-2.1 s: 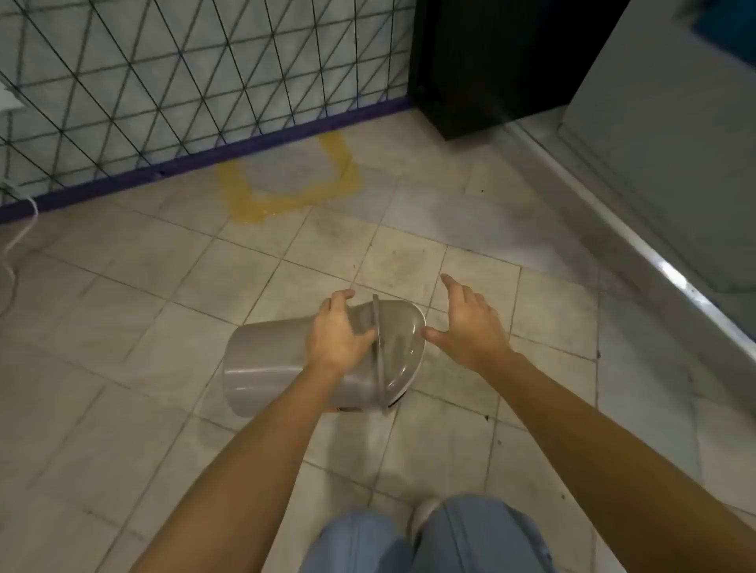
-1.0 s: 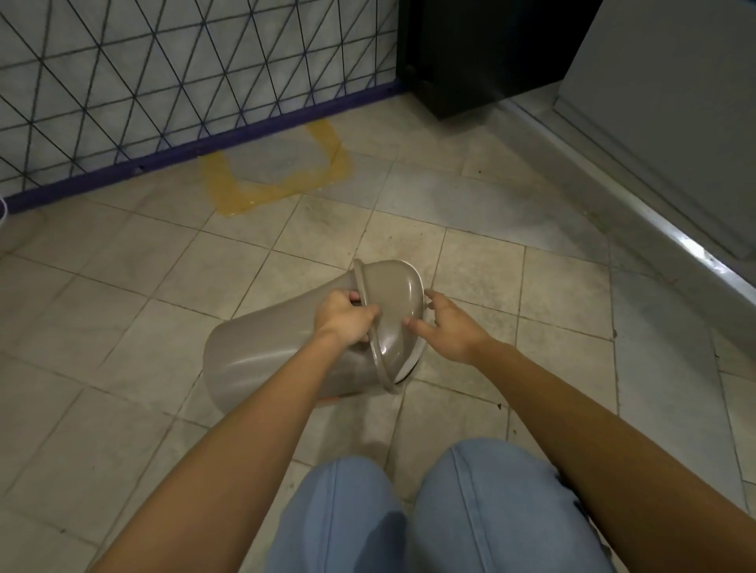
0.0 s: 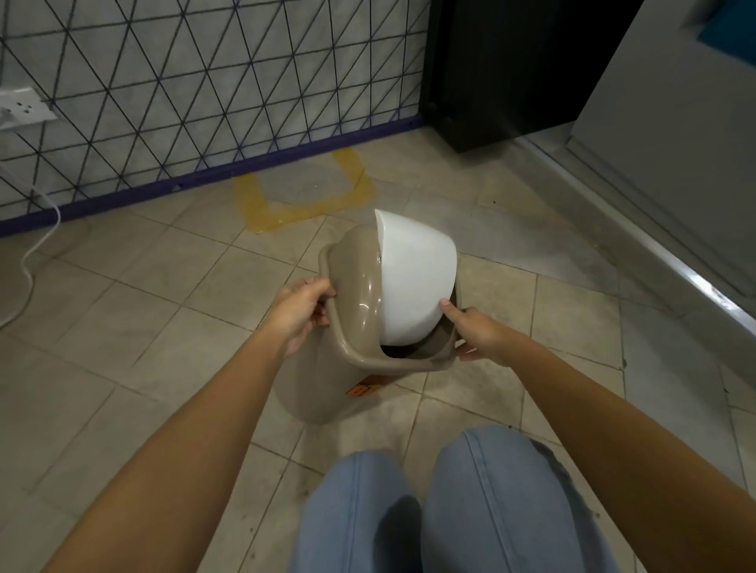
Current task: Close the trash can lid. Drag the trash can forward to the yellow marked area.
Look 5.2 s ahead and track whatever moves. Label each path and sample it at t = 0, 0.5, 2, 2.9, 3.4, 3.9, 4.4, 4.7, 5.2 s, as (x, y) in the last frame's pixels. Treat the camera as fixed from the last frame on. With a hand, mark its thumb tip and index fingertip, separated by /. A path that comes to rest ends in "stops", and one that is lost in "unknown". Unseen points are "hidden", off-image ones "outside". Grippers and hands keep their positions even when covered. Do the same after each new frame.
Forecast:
beige trash can with white swing lid: (372, 317) (380, 313) (372, 329) (367, 287) (352, 251) (346, 235) (342, 226) (340, 219) (339, 215)
left hand: (333, 292)/(331, 290) (321, 302)/(318, 300) (324, 370)/(309, 304) (340, 342)/(305, 283) (328, 301)/(296, 260) (320, 281)/(287, 244) (328, 267)/(291, 232) (323, 261)/(286, 226) (322, 256)/(285, 223)
right hand: (441, 297)/(450, 319) (433, 311)/(440, 325) (413, 384)/(428, 291) (404, 332)/(428, 270) (387, 287)/(415, 246) (378, 269)/(405, 234) (374, 265)/(392, 218) (371, 256)/(392, 212) (372, 249)/(390, 208)

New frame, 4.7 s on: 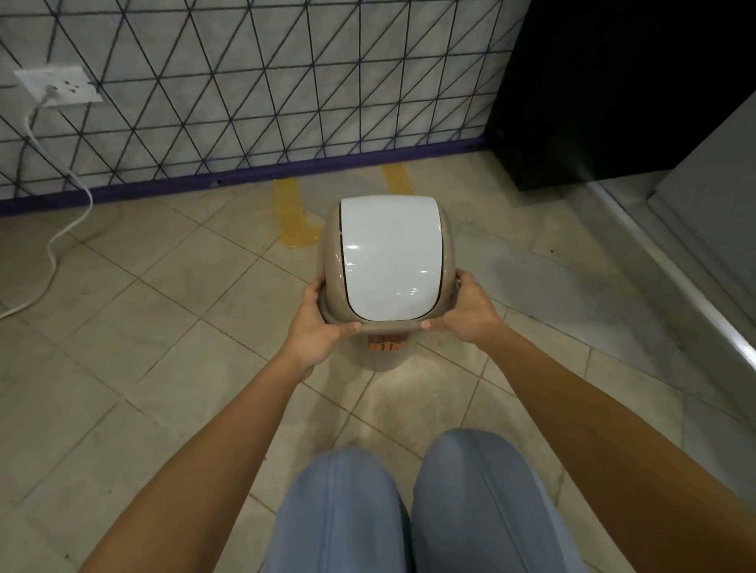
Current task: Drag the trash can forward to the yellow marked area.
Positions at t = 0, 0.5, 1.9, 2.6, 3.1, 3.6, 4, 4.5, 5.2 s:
beige trash can with white swing lid: (389, 278) (388, 270) (367, 216) (367, 209) (353, 200) (360, 184) (366, 177) (367, 174) (350, 173)
left hand: (363, 326)/(326, 274) (362, 317)/(325, 268) (345, 259)/(310, 220) (351, 252)/(305, 208) (335, 241)/(292, 199) (342, 217)/(303, 180) (349, 209)/(313, 179) (353, 208)/(316, 181) (331, 209)/(297, 182)
right hand: (418, 327)/(449, 273) (420, 318)/(447, 267) (396, 254)/(420, 206) (402, 246)/(417, 200) (384, 234)/(405, 192) (389, 216)/(416, 180) (396, 205)/(417, 175) (399, 203)/(419, 173) (381, 200)/(401, 172)

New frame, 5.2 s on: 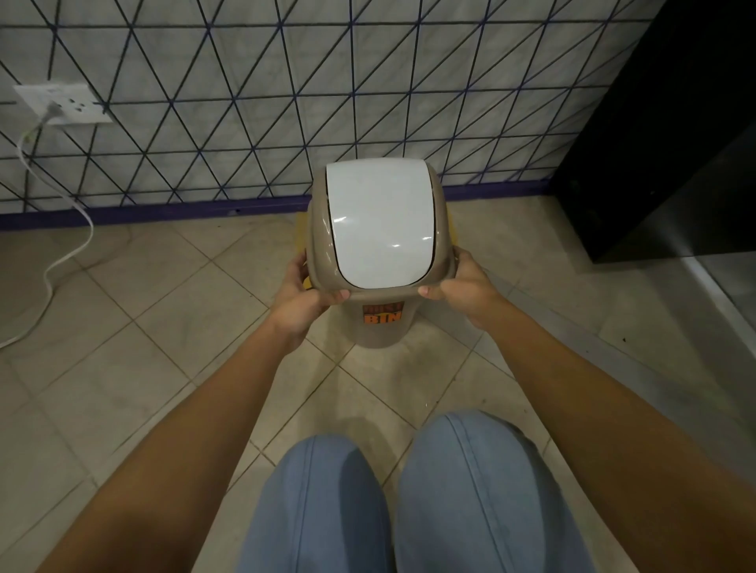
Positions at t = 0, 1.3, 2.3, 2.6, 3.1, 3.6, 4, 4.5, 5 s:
beige trash can with white swing lid: (380, 248) (376, 210) (376, 191) (375, 190) (374, 182) (379, 168) (381, 158) (381, 150) (383, 150)
left hand: (349, 298)/(312, 250) (349, 247)/(320, 194) (354, 227)/(319, 174) (354, 225)/(317, 175) (352, 212)/(319, 165) (356, 197)/(322, 152) (357, 188)/(327, 142) (360, 179)/(330, 135) (362, 181)/(327, 145)
right hand: (416, 290)/(446, 247) (401, 250)/(434, 195) (405, 227)/(430, 190) (406, 225)/(433, 190) (402, 216)/(427, 181) (407, 199)/(432, 162) (410, 186)/(431, 156) (409, 180)/(429, 151) (412, 177)/(434, 147)

